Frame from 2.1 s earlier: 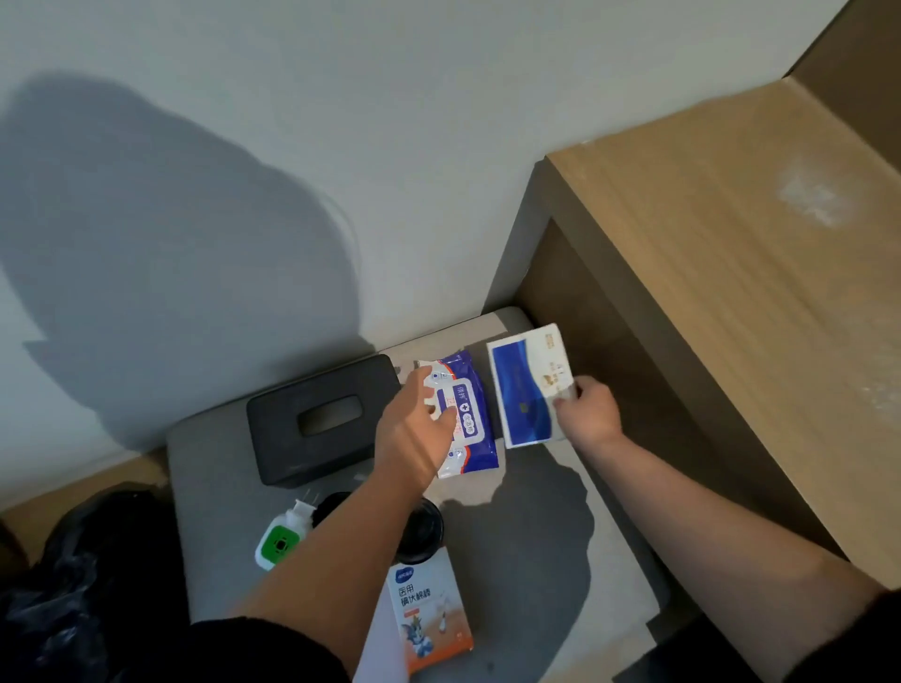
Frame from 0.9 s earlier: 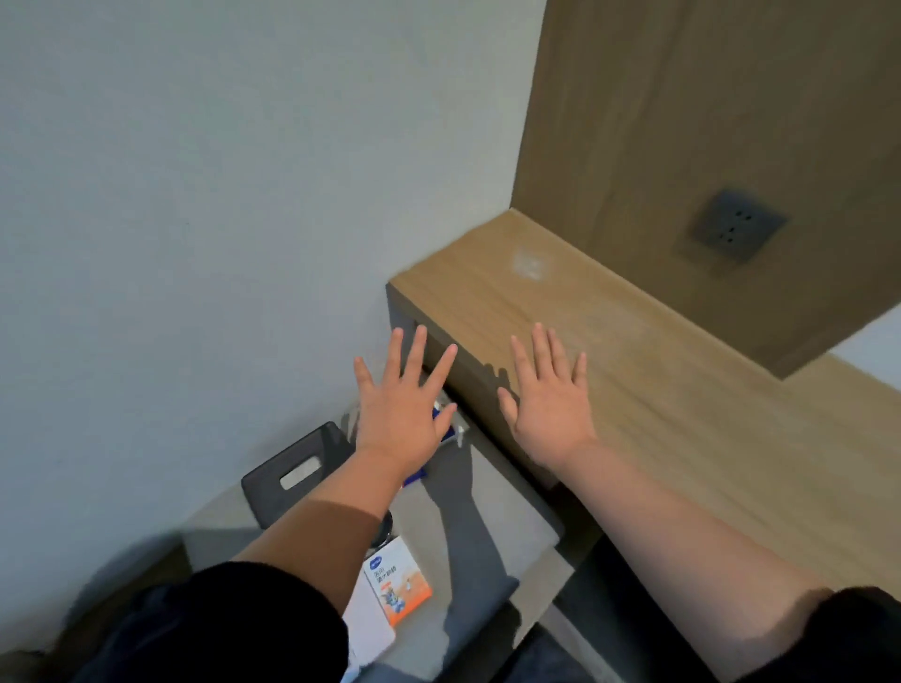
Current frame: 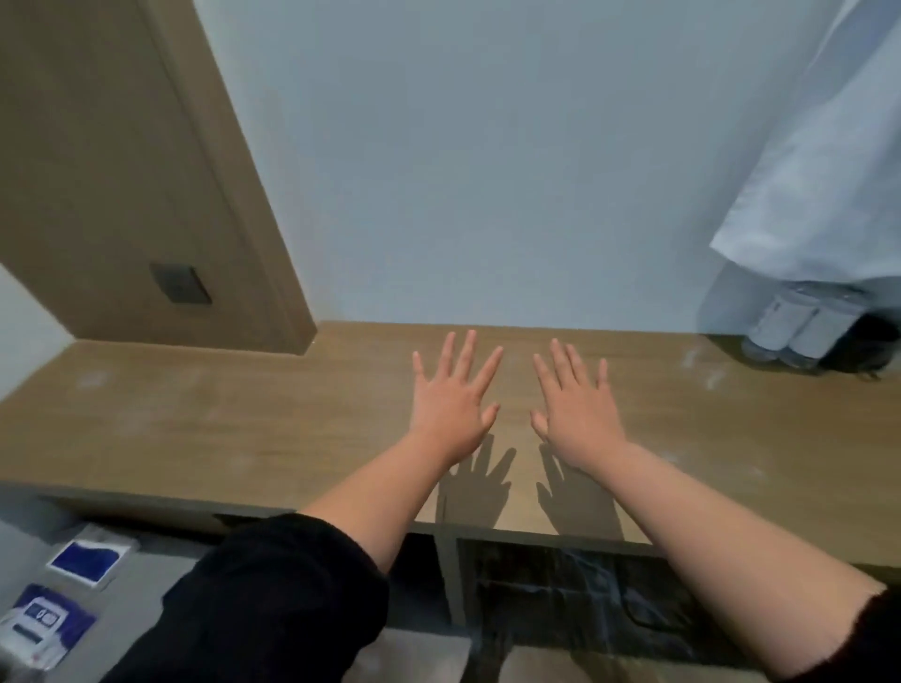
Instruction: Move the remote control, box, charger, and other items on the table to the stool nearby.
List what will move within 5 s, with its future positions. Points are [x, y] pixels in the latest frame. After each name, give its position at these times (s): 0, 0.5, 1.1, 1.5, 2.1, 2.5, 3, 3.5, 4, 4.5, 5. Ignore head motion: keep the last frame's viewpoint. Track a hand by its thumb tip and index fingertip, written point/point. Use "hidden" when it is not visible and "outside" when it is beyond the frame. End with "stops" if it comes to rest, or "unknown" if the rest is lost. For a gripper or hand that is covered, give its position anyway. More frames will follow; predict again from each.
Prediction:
clear water bottle with white label: [779, 323] [779, 323] [779, 323] [790, 320] [790, 334] [790, 340] [829, 357] [825, 378] [643, 428] [381, 480] [160, 470]
clear water bottle with white label: [822, 330] [822, 330] [822, 330] [832, 325] [823, 323] [824, 320] [880, 348] [896, 378] [721, 404] [476, 432] [226, 424]
left hand: [500, 394]/[499, 340] [656, 382]/[659, 332] [788, 362]/[764, 329] [790, 343]/[768, 307] [805, 356]/[777, 329] [806, 360]/[788, 342] [860, 373]/[820, 354] [849, 387]/[820, 374] [667, 437]/[641, 416] [397, 456]/[394, 467] [166, 451]/[162, 453]
right hand: [526, 402]/[536, 345] [713, 391]/[735, 346] [828, 366]/[856, 347] [827, 337]/[850, 323] [821, 337]/[832, 316] [807, 318]/[832, 309] [864, 347]/[870, 340] [878, 374]/[875, 357] [700, 399]/[694, 382] [450, 422]/[452, 396] [202, 419]/[215, 397]

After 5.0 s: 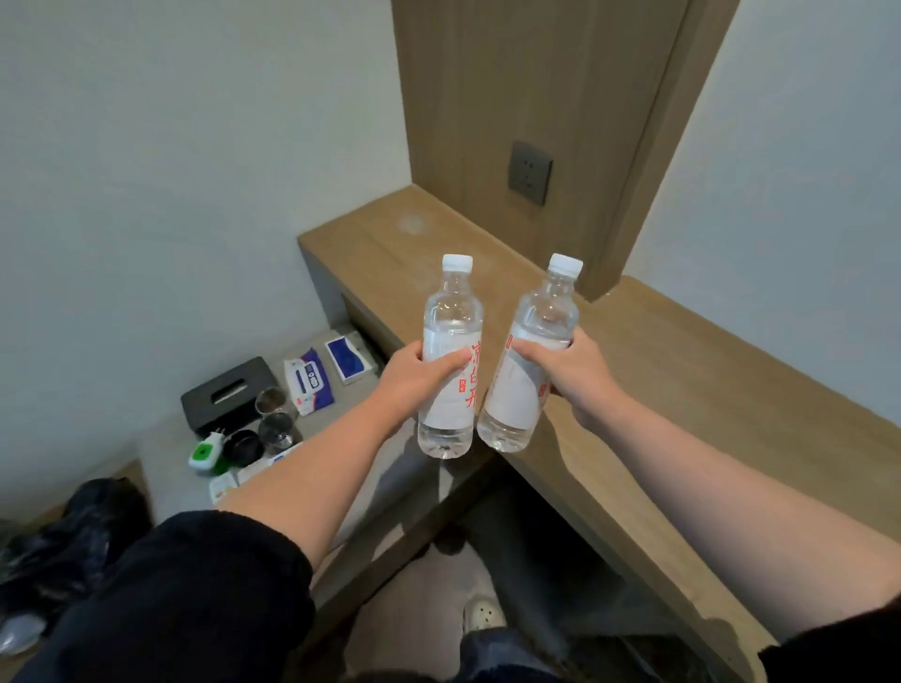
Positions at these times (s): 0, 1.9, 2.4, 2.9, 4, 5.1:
clear water bottle with white label: [450, 362] [301, 393] [301, 393] hidden [291, 380] [291, 380]
clear water bottle with white label: [529, 359] [326, 372] stops
left hand: [466, 350]/[455, 345] [306, 392]/[298, 379] [304, 390]/[289, 370] [296, 349]/[290, 316] [606, 418]/[639, 360] outside
right hand: [511, 340]/[527, 321] [309, 384]/[322, 360] [307, 383]/[326, 360] [311, 347]/[328, 317] [636, 431]/[688, 386] outside

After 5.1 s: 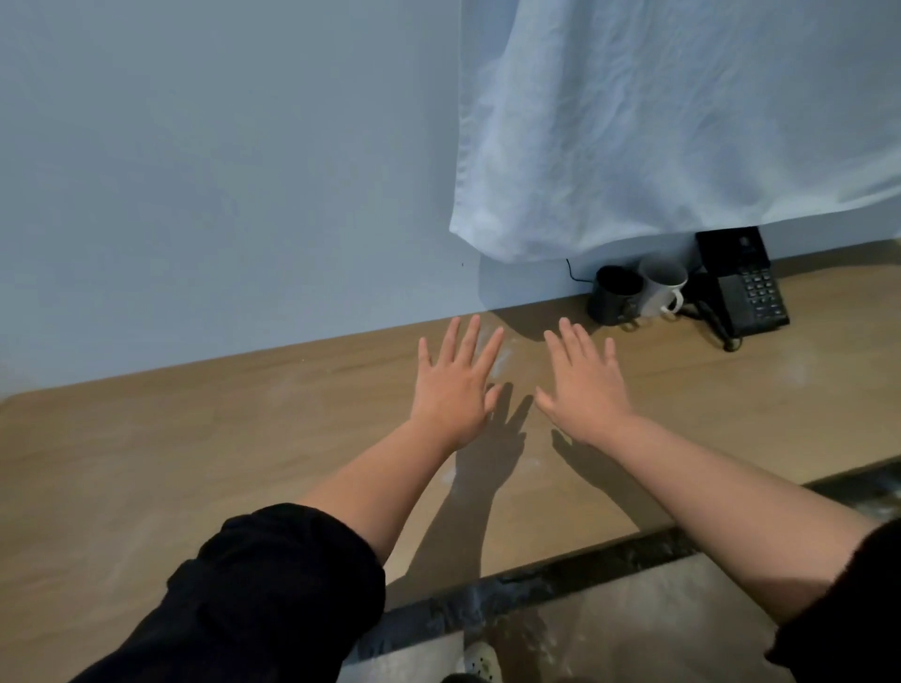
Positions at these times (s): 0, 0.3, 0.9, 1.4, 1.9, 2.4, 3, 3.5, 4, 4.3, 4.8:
black mug: [615, 294] [615, 294] [615, 294] [616, 286] [617, 288] [620, 295] [533, 357] [210, 552] outside outside outside
white mug: [660, 286] [660, 286] [660, 286] [661, 281] [656, 283] [668, 286] [589, 337] [326, 472] outside outside outside
left hand: [501, 378]/[497, 322] [538, 363]/[536, 313] [650, 326]/[627, 284] [634, 302]/[596, 271] [638, 299]/[602, 261] [645, 311]/[607, 265] [563, 371]/[514, 326] [252, 568]/[145, 519] outside outside outside
right hand: [531, 381]/[550, 322] [573, 367]/[588, 317] [684, 331]/[691, 288] [659, 299]/[675, 262] [646, 294]/[663, 264] [660, 301]/[673, 257] [581, 357]/[593, 297] [307, 522]/[318, 411] outside outside outside

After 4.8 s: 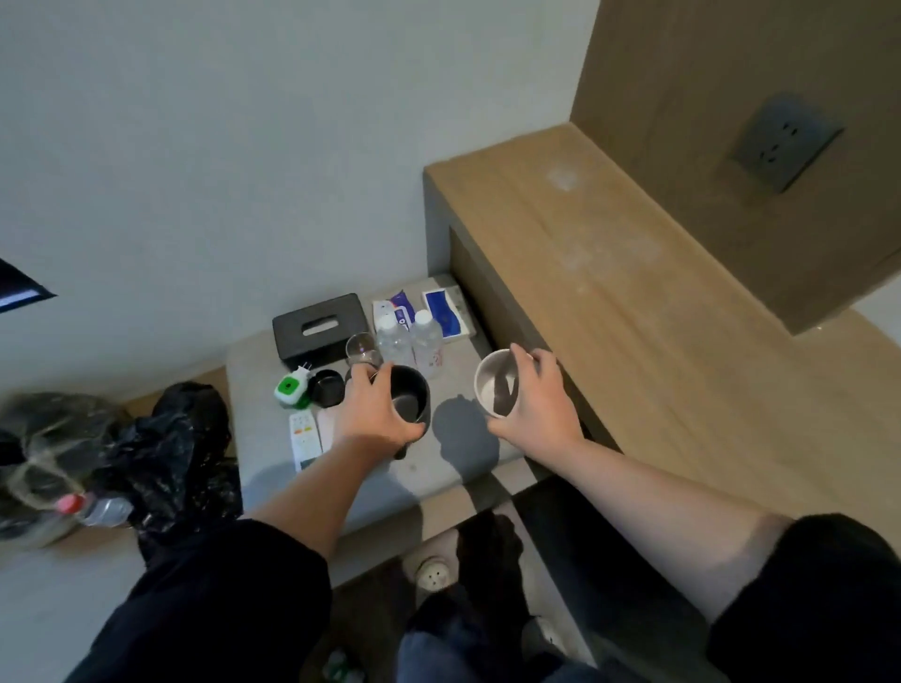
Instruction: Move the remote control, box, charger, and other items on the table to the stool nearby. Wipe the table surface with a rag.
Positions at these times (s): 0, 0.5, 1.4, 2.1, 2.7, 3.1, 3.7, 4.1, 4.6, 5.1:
white mug: [501, 384] [462, 387] [447, 383] [450, 389] [453, 393] [453, 393] hidden hidden hidden hidden
left hand: [427, 424]/[393, 364] [427, 414]/[407, 372] [425, 404]/[400, 367] [461, 364]/[458, 309] [735, 409]/[767, 309] outside unknown
right hand: [485, 417]/[516, 341] [451, 409]/[477, 359] [437, 402]/[456, 359] [467, 358]/[485, 310] [804, 420]/outside outside unknown

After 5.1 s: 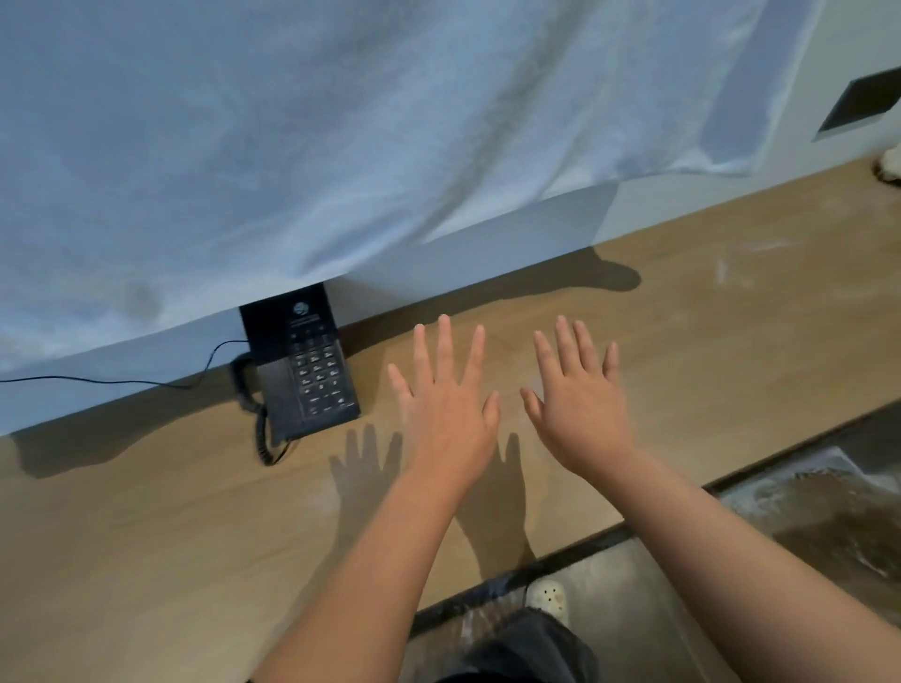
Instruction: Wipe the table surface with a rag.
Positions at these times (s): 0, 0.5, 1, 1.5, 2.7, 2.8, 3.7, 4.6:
cream polka-dot rag: [890, 165] [890, 165] [890, 165] [890, 165] outside outside outside outside
left hand: [498, 381]/[475, 319] [613, 289]/[592, 236] [807, 274]/[779, 223] outside outside outside outside outside
right hand: [522, 378]/[541, 321] [636, 293]/[646, 247] [827, 270]/[822, 224] outside outside outside outside outside

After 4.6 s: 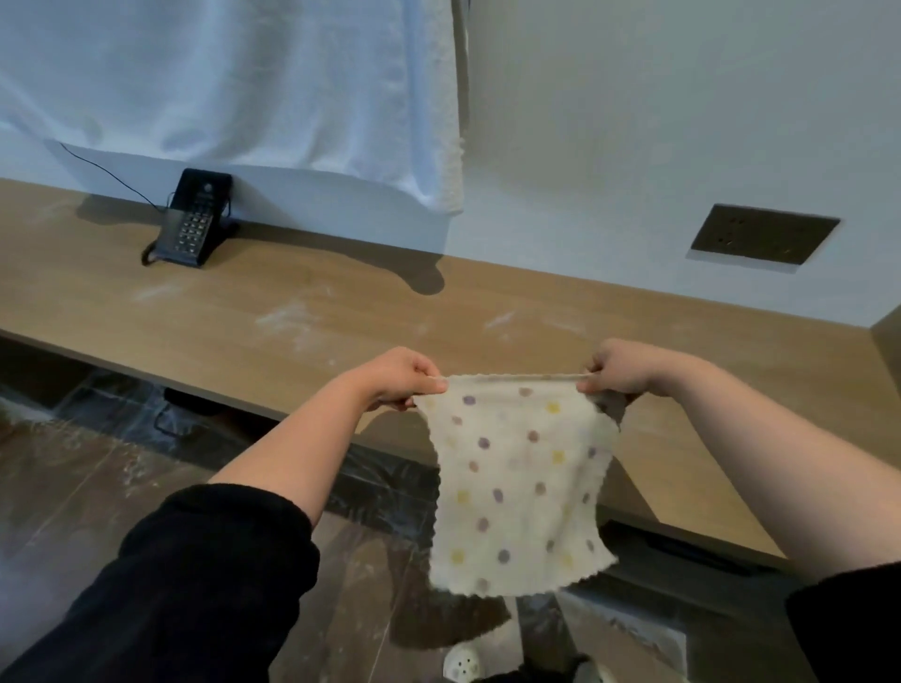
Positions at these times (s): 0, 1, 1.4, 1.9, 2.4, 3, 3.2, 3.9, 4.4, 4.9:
cream polka-dot rag: [518, 482] [534, 481] [542, 483] [531, 439] [545, 400] [551, 438] [538, 451] [539, 454] [535, 462] [537, 464]
left hand: [442, 387]/[437, 395] [488, 493]/[480, 483] [489, 445]/[485, 441] [483, 404]/[482, 406] [544, 362]/[560, 367] [525, 416]/[521, 412] [509, 426]/[509, 419] [490, 451]/[504, 447] [525, 456]/[515, 423] [514, 474]/[511, 452]
right hand: [579, 387]/[604, 389] [589, 493]/[592, 500] [591, 461]/[594, 462] [590, 416]/[606, 419] [559, 384]/[556, 375] [584, 426]/[576, 422] [569, 445]/[566, 430] [579, 467]/[571, 450] [558, 494]/[550, 481] [552, 450]/[554, 453]

